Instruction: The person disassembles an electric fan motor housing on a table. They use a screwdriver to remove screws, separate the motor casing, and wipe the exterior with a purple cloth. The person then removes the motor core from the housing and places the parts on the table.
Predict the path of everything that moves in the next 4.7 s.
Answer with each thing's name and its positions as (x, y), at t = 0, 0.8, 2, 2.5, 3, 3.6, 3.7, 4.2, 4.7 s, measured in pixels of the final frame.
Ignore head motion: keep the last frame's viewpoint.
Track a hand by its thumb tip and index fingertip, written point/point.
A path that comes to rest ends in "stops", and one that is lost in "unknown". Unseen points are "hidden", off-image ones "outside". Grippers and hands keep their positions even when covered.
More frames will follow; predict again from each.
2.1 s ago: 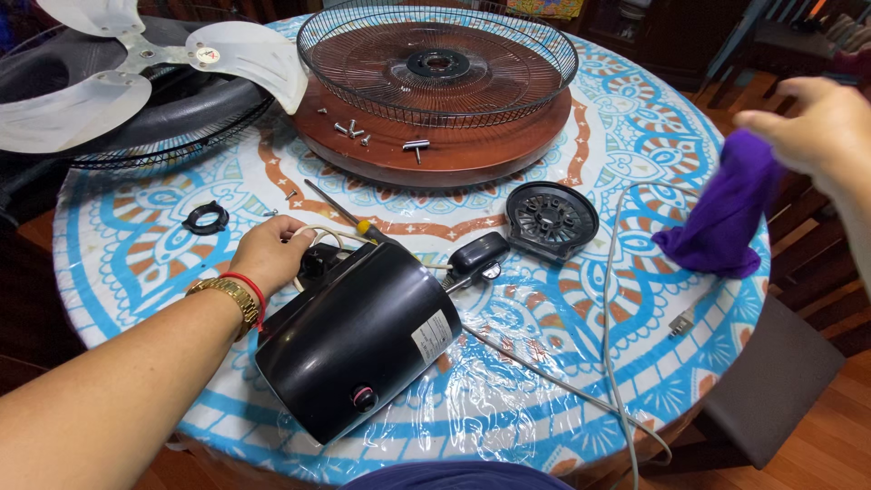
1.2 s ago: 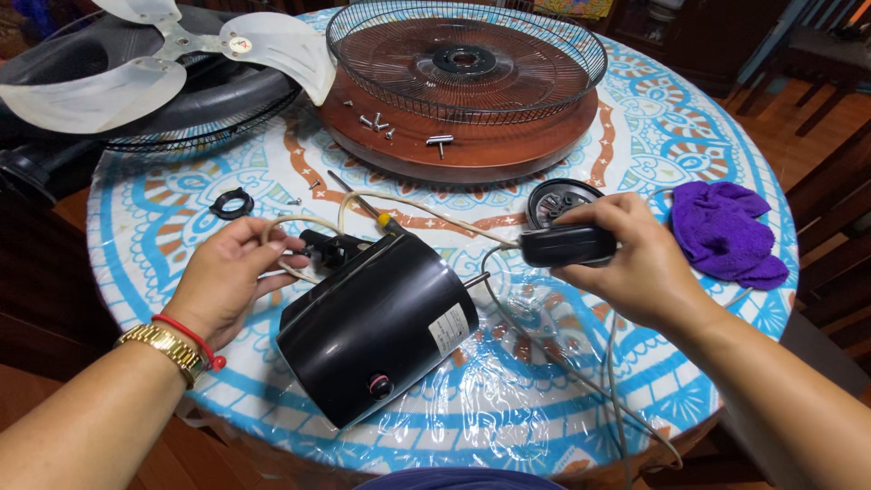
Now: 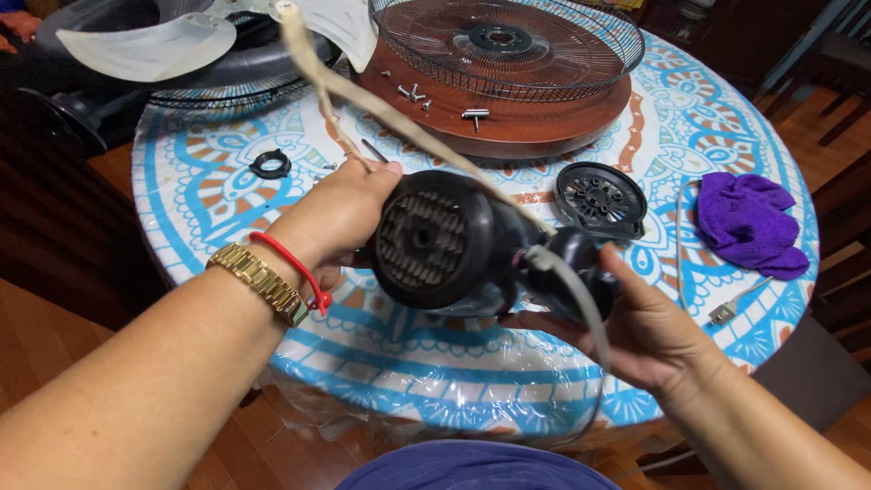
fan motor in black housing: (452, 245) (482, 211) (512, 253) (517, 245) (520, 244) (506, 240) (505, 240) (501, 229) (517, 246)
black switch box with cord: (569, 275) (600, 213) (702, 142) (642, 118) (604, 90) (642, 138) (648, 135) (635, 89) (582, 115)
left hand: (387, 174)/(398, 188) (461, 157)/(447, 131) (482, 310)/(451, 176) (480, 313)/(456, 181) (478, 309)/(450, 181) (474, 293)/(443, 175) (473, 294)/(443, 172) (467, 291)/(442, 170) (464, 316)/(440, 185)
right hand: (608, 248)/(561, 254) (627, 184)/(576, 208) (786, 110)/(670, 132) (724, 87)/(622, 118) (654, 35)/(599, 81) (691, 95)/(626, 131) (696, 92)/(633, 126) (699, 57)/(619, 84) (663, 69)/(592, 115)

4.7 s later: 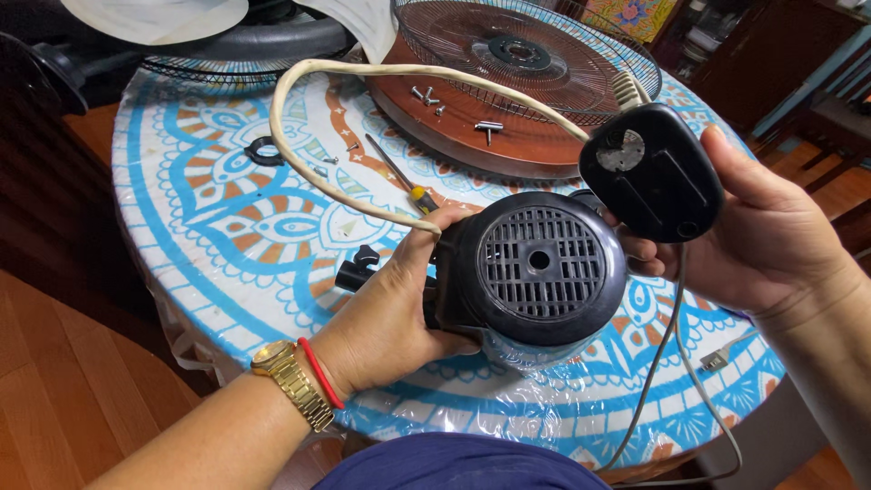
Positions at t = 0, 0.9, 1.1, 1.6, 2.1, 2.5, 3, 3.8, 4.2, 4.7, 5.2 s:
fan motor in black housing: (531, 279) (526, 267) (523, 263) (521, 263) (454, 247) (475, 237) (511, 165) (563, 140) (582, 112) (598, 58) (589, 40)
black switch box with cord: (651, 173) (628, 174) (625, 231) (628, 261) (631, 296) (631, 296) (631, 296) (631, 296) (631, 296) (631, 296) hidden
left hand: (478, 354)/(472, 215) (486, 325)/(467, 196) (480, 305)/(457, 193) (478, 301)/(459, 193) (410, 222)/(423, 243) (393, 198)/(429, 243) (388, 178)/(423, 183) (411, 135)/(437, 144) (457, 114)/(486, 149) (450, 105)/(507, 118) (460, 60)/(529, 75)
right hand: (719, 128)/(639, 164) (650, 151)/(624, 168) (615, 212)/(598, 222) (614, 272)/(617, 246) (532, 342)/(543, 306) (549, 252)/(544, 296) (618, 150)/(595, 236) (759, 155)/(684, 231) (766, 66)/(701, 124) outside/(706, 59) (632, 160)/(592, 181)

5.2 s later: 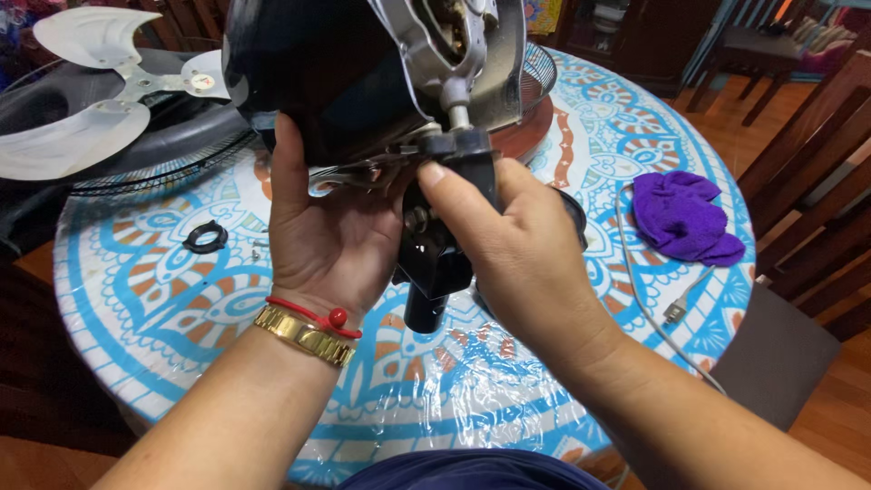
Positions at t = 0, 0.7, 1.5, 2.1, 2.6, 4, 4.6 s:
fan motor in black housing: (374, 75) (359, 65) (324, 76) (330, 79) (360, 83) (373, 242) (392, 287)
left hand: (273, 125)/(362, 114) (251, 93)/(351, 72) (215, 183)/(336, 108) (227, 213)/(329, 151) (238, 178)/(372, 145) (341, 263)/(361, 152) (357, 352)/(348, 202)
right hand: (435, 167)/(427, 192) (362, 191)/(387, 169) (345, 310)/(382, 222) (369, 312)/(411, 228) (394, 283)/(408, 214) (497, 380)/(484, 309) (488, 395)/(482, 343)

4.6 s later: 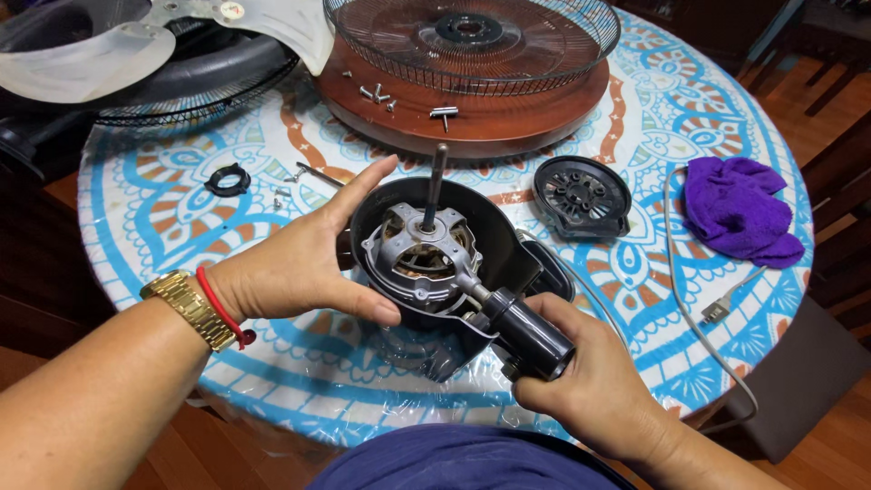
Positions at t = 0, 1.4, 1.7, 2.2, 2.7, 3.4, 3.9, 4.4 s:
fan motor in black housing: (429, 259) (386, 282) (397, 270) (409, 267) (404, 271) (397, 277) (391, 277) (386, 291)
left hand: (389, 325)/(391, 161) (345, 383)/(401, 267) (390, 333)/(414, 237) (394, 327)/(412, 184) (383, 326)/(390, 199) (375, 345)/(385, 191) (368, 334)/(372, 166) (296, 255)/(361, 289)
right hand: (518, 383)/(515, 327) (492, 401)/(483, 331) (497, 377)/(485, 326) (488, 379)/(505, 360) (499, 399)/(504, 364) (520, 391)/(512, 355) (527, 385)/(507, 346) (523, 379)/(504, 343)

